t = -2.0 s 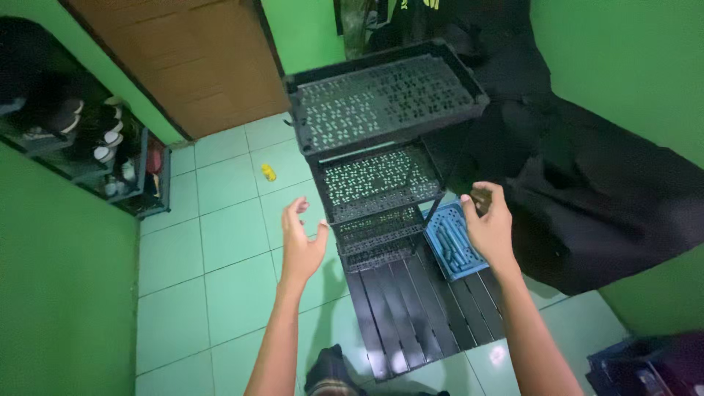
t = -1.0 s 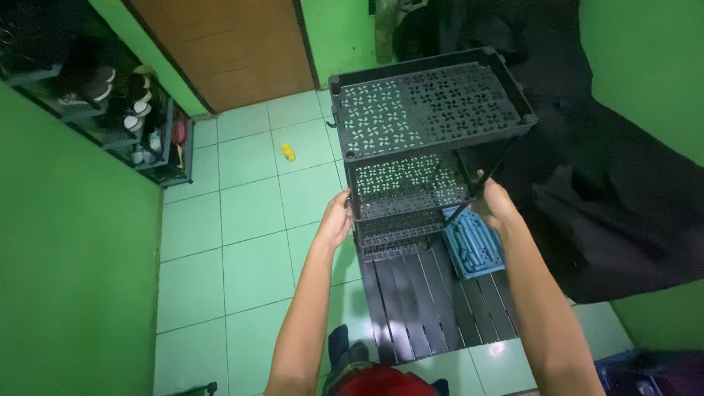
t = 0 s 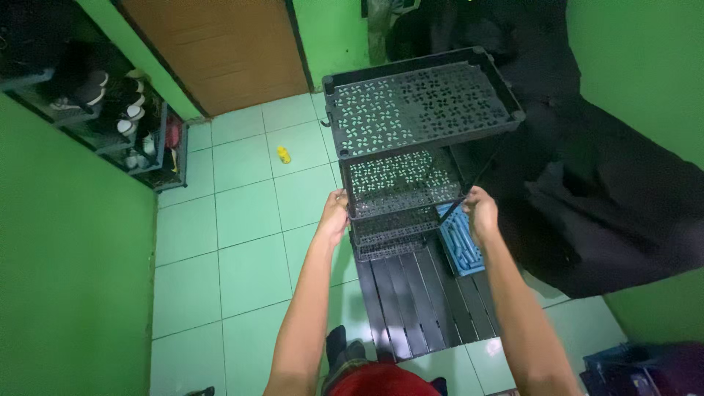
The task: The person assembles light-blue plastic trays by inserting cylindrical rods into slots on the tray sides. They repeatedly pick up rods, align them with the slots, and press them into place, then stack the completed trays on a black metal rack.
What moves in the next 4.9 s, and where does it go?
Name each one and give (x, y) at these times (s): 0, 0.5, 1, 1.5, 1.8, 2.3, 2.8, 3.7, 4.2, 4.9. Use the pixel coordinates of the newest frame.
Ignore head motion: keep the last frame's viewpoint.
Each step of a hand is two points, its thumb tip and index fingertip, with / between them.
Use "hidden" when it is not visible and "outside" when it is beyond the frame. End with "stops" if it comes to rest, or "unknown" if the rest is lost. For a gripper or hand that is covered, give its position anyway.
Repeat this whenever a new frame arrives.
black two-tier rack section: (416, 136) (411, 134) (402, 142) (409, 134) (408, 135) (417, 135) (412, 133) (417, 139) (416, 141) (415, 133)
left hand: (347, 192)/(349, 188) (349, 191)/(355, 188) (347, 195)/(353, 194) (349, 190)/(355, 188) (348, 190)/(355, 188) (348, 189)/(354, 191) (344, 186)/(348, 190) (346, 173)/(338, 164) (345, 170)/(346, 164) (342, 171)/(336, 168)
right hand: (471, 192)/(464, 184) (457, 201)/(465, 194) (456, 204)/(457, 200) (456, 199)/(461, 199) (454, 199)/(460, 199) (373, 230)/(384, 220) (344, 216)/(351, 214) (343, 223)/(349, 223) (342, 224)/(349, 227) (490, 154)/(483, 151)

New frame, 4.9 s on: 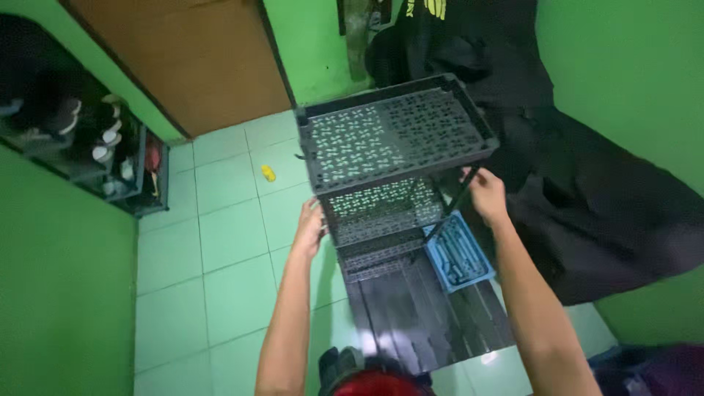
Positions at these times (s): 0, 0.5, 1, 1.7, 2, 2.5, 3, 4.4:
black two-tier rack section: (394, 160) (389, 168) (390, 167) (398, 162) (396, 160) (410, 159) (458, 188) (449, 312)
left hand: (324, 203)/(318, 199) (334, 208)/(338, 203) (336, 205)/(341, 200) (331, 201)/(340, 204) (331, 200)/(337, 198) (331, 199)/(339, 193) (356, 211)/(364, 204) (372, 291)/(383, 292)
right hand: (470, 176)/(463, 173) (439, 183)/(435, 176) (440, 179)/(438, 166) (438, 173)/(433, 151) (434, 176)/(430, 169) (460, 174)/(456, 169) (496, 229)/(494, 218) (483, 339)/(479, 323)

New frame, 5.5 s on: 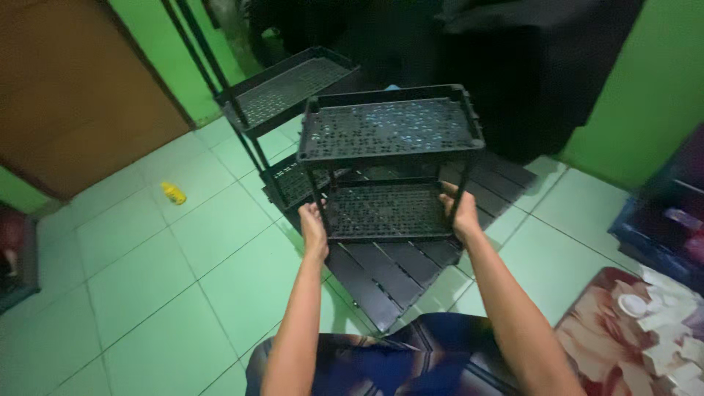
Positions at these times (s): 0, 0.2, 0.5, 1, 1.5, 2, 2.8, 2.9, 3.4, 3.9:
black two-tier rack section: (391, 160) (382, 163) (372, 161) (385, 166) (388, 170) (387, 163) (375, 172) (373, 173) (377, 178) (382, 174)
left hand: (299, 198)/(319, 195) (299, 202)/(312, 199) (296, 206)/(311, 198) (279, 223)/(276, 212) (449, 197)/(462, 160) (365, 204)/(338, 181) (288, 200)/(289, 191) (289, 201)/(290, 194) (276, 214)/(281, 197) (303, 161)/(269, 118)
right hand: (442, 196)/(442, 182) (443, 190)/(437, 181) (436, 188)/(432, 185) (502, 182)/(481, 172) (475, 180)/(471, 171) (472, 176)/(474, 166) (349, 200)/(351, 175) (348, 201)/(352, 176) (550, 126)/(534, 126) (454, 128)/(471, 74)

